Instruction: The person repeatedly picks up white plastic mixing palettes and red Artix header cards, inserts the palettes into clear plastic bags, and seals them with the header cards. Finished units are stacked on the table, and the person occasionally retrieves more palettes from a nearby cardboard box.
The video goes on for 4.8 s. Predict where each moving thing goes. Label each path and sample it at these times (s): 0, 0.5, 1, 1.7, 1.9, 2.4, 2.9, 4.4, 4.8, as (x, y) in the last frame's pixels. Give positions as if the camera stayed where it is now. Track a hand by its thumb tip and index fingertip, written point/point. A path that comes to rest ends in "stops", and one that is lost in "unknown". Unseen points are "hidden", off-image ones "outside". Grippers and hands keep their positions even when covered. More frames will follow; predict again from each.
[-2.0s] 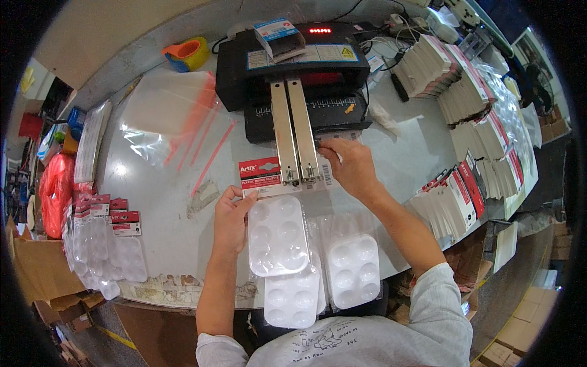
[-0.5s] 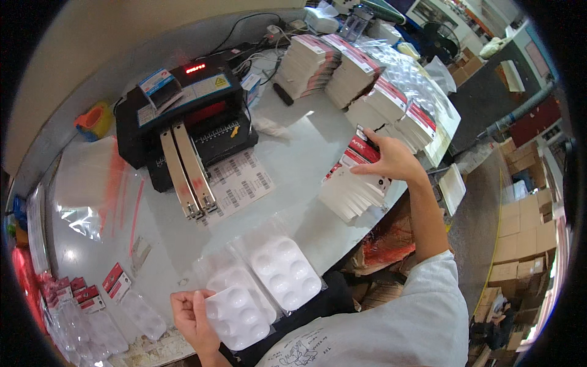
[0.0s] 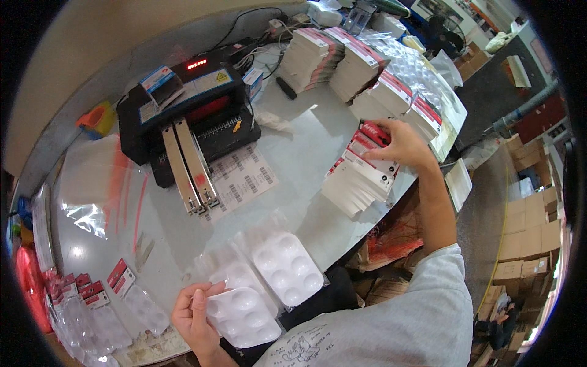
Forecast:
white palette in clear bag: (242, 315) (248, 309) (239, 296) (250, 296) (238, 293) (251, 298) (234, 253) (152, 286) (152, 286)
red Artix header card: (378, 139) (263, 203) (224, 190) (236, 241) (220, 238) (222, 239) (203, 202) (121, 257) (121, 257)
white palette in clear bag: hidden hidden hidden hidden hidden hidden (249, 309) (252, 305) (265, 296)
red Artix header card: hidden hidden hidden hidden hidden hidden hidden (363, 147) (268, 238)
left hand: (197, 291)/(204, 284) (212, 293)/(218, 282) (203, 270)/(211, 261) (223, 263)/(226, 264) (195, 265)/(200, 264) (200, 264)/(211, 272) (193, 226)/(202, 236) (218, 281)/(226, 271) (242, 270)/(249, 260)
right hand: (369, 153)/(376, 127) (273, 214)/(254, 200) (251, 195)/(238, 169) (232, 244)/(233, 226) (241, 222)/(240, 214) (251, 236)/(260, 246) (235, 201)/(238, 210) (356, 159)/(379, 129) (269, 246)/(268, 218)

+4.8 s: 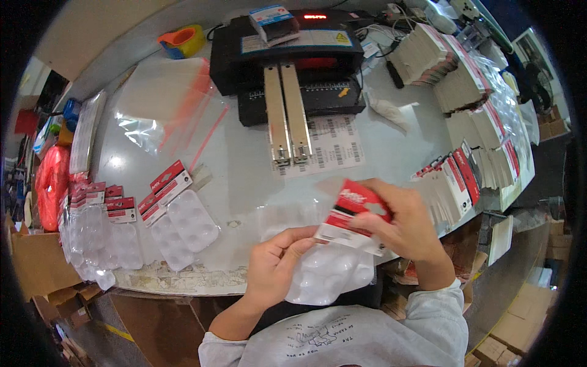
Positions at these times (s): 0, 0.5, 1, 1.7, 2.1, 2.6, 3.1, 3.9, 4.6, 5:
white palette in clear bag: (318, 273) (303, 271) (296, 263) (293, 211) (295, 212) (187, 234) stops
red Artix header card: (356, 218) (327, 221) (293, 205) (284, 156) (285, 155) (179, 190) (179, 190) (179, 190) (179, 190) hidden
white palette in clear bag: hidden hidden hidden (284, 265) (284, 265) (284, 265) (300, 271) (295, 265) (271, 223) (209, 203)
red Artix header card: hidden hidden hidden hidden hidden (462, 164) (302, 214) (293, 196) (257, 159) (178, 170)
left hand: (307, 239)/(316, 231) (295, 234)/(298, 236) (261, 228)/(269, 239) (262, 175)/(266, 192) (265, 178)/(270, 191) (262, 233)/(252, 229) (292, 237)/(293, 235) (260, 218)/(270, 226) (233, 181)/(236, 186) (329, 234)/(316, 228)
right hand: (351, 226)/(358, 197) (322, 226)/(333, 214) (341, 226)/(337, 234) (321, 167)/(317, 174) (322, 169)/(317, 173) (455, 169)/(466, 153) (312, 222)/(325, 208) (333, 217)/(333, 224) (380, 154)/(384, 137) (452, 165)/(467, 146)

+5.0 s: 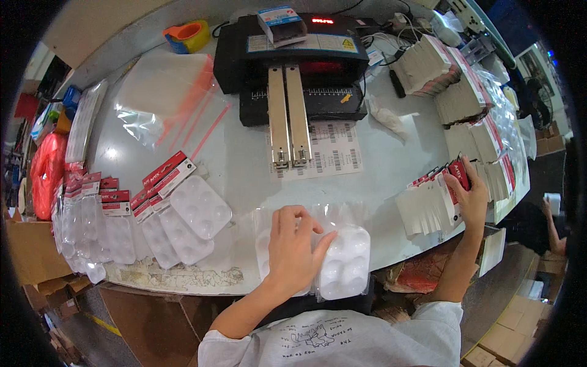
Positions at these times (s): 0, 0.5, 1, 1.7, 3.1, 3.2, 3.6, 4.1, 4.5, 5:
white palette in clear bag: (344, 261) (313, 270) (298, 268) (291, 271) (198, 222) stops
red Artix header card: (458, 176) (334, 217) (308, 212) (289, 210) (175, 183) stops
white palette in clear bag: hidden hidden hidden hidden (285, 262) (283, 263) (295, 275) (292, 266) (286, 268) (290, 215)
red Artix header card: hidden hidden hidden hidden (457, 181) (443, 195) (309, 219) (302, 211) (286, 210) (282, 155)
left hand: (324, 239)/(311, 232) (302, 240)/(308, 239) (275, 229)/(280, 231) (256, 231)/(264, 231) (259, 234)/(253, 235) (263, 234)/(260, 235) (284, 237)/(285, 237) (267, 230)/(271, 233) (253, 224)/(261, 229) (257, 172)/(258, 188)
right hand: (449, 176)/(465, 159) (320, 226)/(335, 205) (326, 218)/(335, 203) (330, 228)/(327, 236) (450, 189)/(466, 168) (435, 196)/(449, 172) (308, 231)/(317, 214) (318, 215)/(325, 205) (327, 229)/(326, 231) (318, 169)/(315, 176)

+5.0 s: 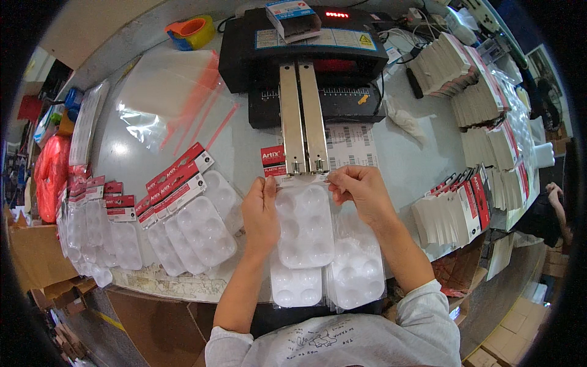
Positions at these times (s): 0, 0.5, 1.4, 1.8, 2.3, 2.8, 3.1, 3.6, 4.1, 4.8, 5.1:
white palette in clear bag: (304, 226) (305, 226) (192, 228) (192, 228) (192, 228) (192, 228) (192, 228) hidden hidden hidden hidden
red Artix header card: (295, 161) (296, 161) (158, 180) stops
white palette in clear bag: (296, 284) (296, 284) (328, 286) (321, 288) (304, 276) (303, 228) (302, 227) (185, 247) stops
red Artix header card: hidden hidden (379, 234) (343, 236) (305, 216) (295, 160) (294, 161) (169, 197) stops
red Artix header card: hidden hidden hidden hidden hidden hidden hidden (480, 190) (388, 234) (321, 237) (303, 220)
left hand: (268, 179)/(270, 195) (270, 178)/(273, 192) (318, 254)/(312, 249) (310, 252)/(312, 254) (271, 240)/(280, 240) (268, 184)/(273, 198) (260, 183)/(265, 193) (275, 243)/(265, 241) (278, 256)/(271, 255) (297, 253)/(296, 260) (269, 240)/(275, 247)
right hand: (334, 176)/(330, 183) (335, 175)/(330, 179) (376, 249)/(386, 210) (334, 249)/(349, 232) (347, 243)/(344, 245) (333, 180)/(329, 190) (345, 181)/(344, 177) (472, 201)/(486, 179) (367, 243)/(376, 191) (324, 246)/(331, 225) (343, 244)/(345, 245)

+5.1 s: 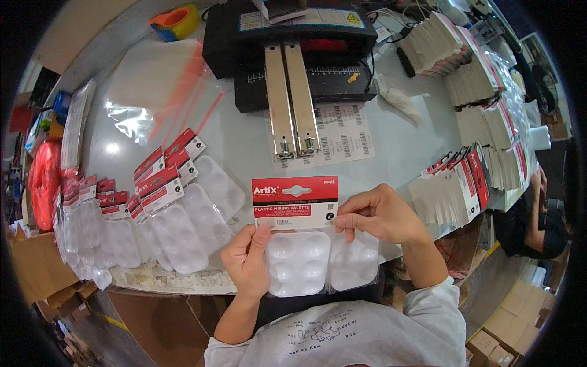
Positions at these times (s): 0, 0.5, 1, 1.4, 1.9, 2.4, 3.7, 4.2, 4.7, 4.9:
white palette in clear bag: (298, 263) (297, 209) (300, 210) (193, 221) (126, 255) (137, 249) stops
red Artix header card: (295, 202) (285, 143) (285, 140) (171, 173) (118, 215) (130, 208) stops
white palette in clear bag: hidden (292, 265) (292, 265) (292, 265) (292, 265) (292, 265) (299, 263) (302, 246) (298, 209) (298, 215)
red Artix header card: hidden hidden hidden hidden (478, 177) (481, 176) (302, 205) (290, 184) (285, 145) (287, 152)
left hand: (262, 226)/(269, 233) (260, 164)/(267, 178) (261, 162)/(267, 172) (209, 198)/(176, 176) (151, 249)/(134, 227) (221, 235)/(207, 232) (267, 228)/(271, 226) (261, 207)/(269, 217) (259, 163)/(264, 181) (259, 166)/(262, 186)
right hand: (339, 227)/(341, 228) (326, 157)/(322, 166) (326, 154)/(323, 160) (473, 163)/(488, 146) (466, 179)/(481, 149) (466, 183)/(479, 153) (337, 220)/(341, 207) (332, 202)/(333, 210) (326, 158)/(326, 167) (326, 162)/(325, 170)

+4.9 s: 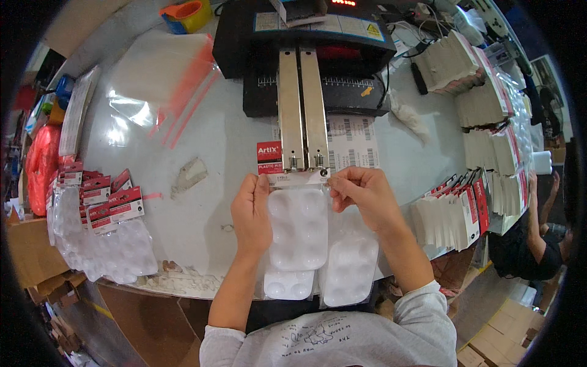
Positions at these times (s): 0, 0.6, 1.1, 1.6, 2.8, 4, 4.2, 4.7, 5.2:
white palette in clear bag: (298, 228) (164, 239) stops
red Artix header card: (293, 162) (159, 184) (159, 184) (159, 184) (159, 184) hidden hidden hidden hidden
white palette in clear bag: (288, 284) (288, 284) (341, 277) (319, 285) (299, 222) (190, 231) stops
red Artix header card: hidden hidden (466, 242) (338, 238) (290, 155) (164, 184) stops
white palette in clear bag: hidden hidden hidden hidden hidden (301, 291) (303, 289) (294, 276) (298, 222)
red Artix header card: hidden hidden hidden hidden hidden (328, 242) (327, 245) (297, 221) (290, 154)
left hand: (262, 175)/(264, 195) (203, 199)/(195, 189) (323, 253)/(311, 254) (306, 252)/(308, 255) (262, 174)/(267, 188) (290, 256)/(289, 256) (295, 257)/(293, 258) (259, 241)/(266, 240) (258, 168)/(262, 184)
right hand: (332, 177)/(329, 184) (471, 193)/(496, 167) (441, 234)/(452, 195) (332, 253)/(346, 235) (333, 174)/(329, 180) (319, 256)/(332, 237) (319, 261)/(331, 239) (343, 247)/(339, 248) (332, 175)/(330, 185)

